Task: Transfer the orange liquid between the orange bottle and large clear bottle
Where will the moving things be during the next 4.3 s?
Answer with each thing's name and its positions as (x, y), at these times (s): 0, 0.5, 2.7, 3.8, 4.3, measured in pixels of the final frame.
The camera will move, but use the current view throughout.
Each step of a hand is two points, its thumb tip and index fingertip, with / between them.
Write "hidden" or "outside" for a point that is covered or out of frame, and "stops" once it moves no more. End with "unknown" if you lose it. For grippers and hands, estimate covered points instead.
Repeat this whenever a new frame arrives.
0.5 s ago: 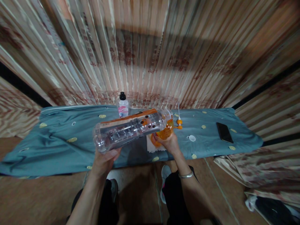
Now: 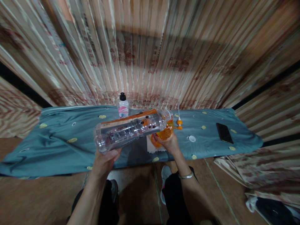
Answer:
left hand: (120, 149)/(116, 134) (120, 149)/(116, 132) (121, 150)/(120, 137) (124, 151)/(121, 138) (123, 148)/(118, 132)

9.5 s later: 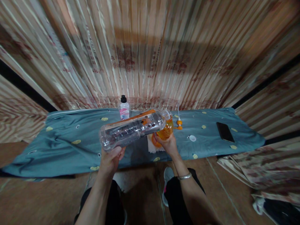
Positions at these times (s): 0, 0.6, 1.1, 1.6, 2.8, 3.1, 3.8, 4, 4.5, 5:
left hand: (124, 145)/(119, 134) (124, 145)/(120, 138) (124, 145)/(120, 136) (123, 145)/(119, 135) (124, 145)/(119, 141) stops

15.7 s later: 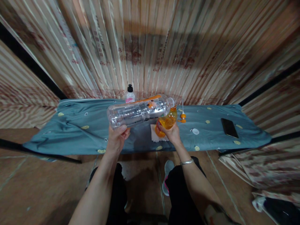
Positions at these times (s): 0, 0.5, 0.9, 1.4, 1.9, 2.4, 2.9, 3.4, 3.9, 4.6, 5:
left hand: (129, 125)/(123, 114) (128, 125)/(123, 119) (128, 125)/(124, 121) stops

